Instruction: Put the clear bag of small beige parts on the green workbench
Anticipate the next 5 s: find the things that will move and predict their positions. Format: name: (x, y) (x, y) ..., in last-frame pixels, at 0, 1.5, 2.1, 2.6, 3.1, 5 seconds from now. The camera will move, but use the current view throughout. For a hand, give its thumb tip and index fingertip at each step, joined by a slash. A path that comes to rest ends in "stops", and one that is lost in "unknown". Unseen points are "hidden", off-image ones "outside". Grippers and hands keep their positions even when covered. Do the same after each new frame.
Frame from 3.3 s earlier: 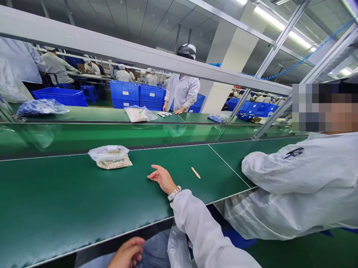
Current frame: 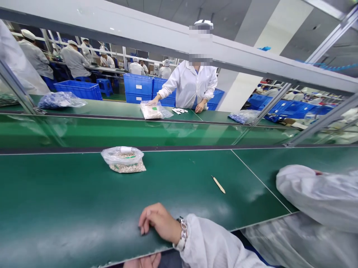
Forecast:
right hand: (148, 206)/(142, 220) (158, 219)/(144, 215) (147, 193)/(136, 192) (145, 143)/(133, 143) (122, 141)/(116, 140) (161, 197)/(158, 201)

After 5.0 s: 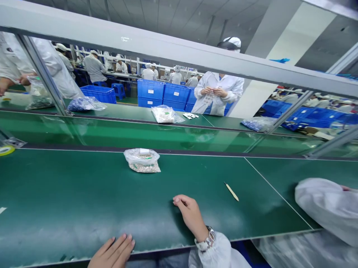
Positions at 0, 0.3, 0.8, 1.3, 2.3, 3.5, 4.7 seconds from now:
left hand: (125, 257)/(134, 244) (120, 257)/(131, 249) (110, 232)/(109, 224) (142, 151)/(143, 139) (159, 189)/(162, 190) (158, 192)/(161, 193) (165, 246)/(165, 266)
right hand: (176, 197)/(173, 202) (178, 207)/(175, 211) (179, 210)/(177, 210) (178, 211)/(174, 215) (176, 157)/(174, 153) (178, 154)/(172, 153) (198, 189)/(189, 190)

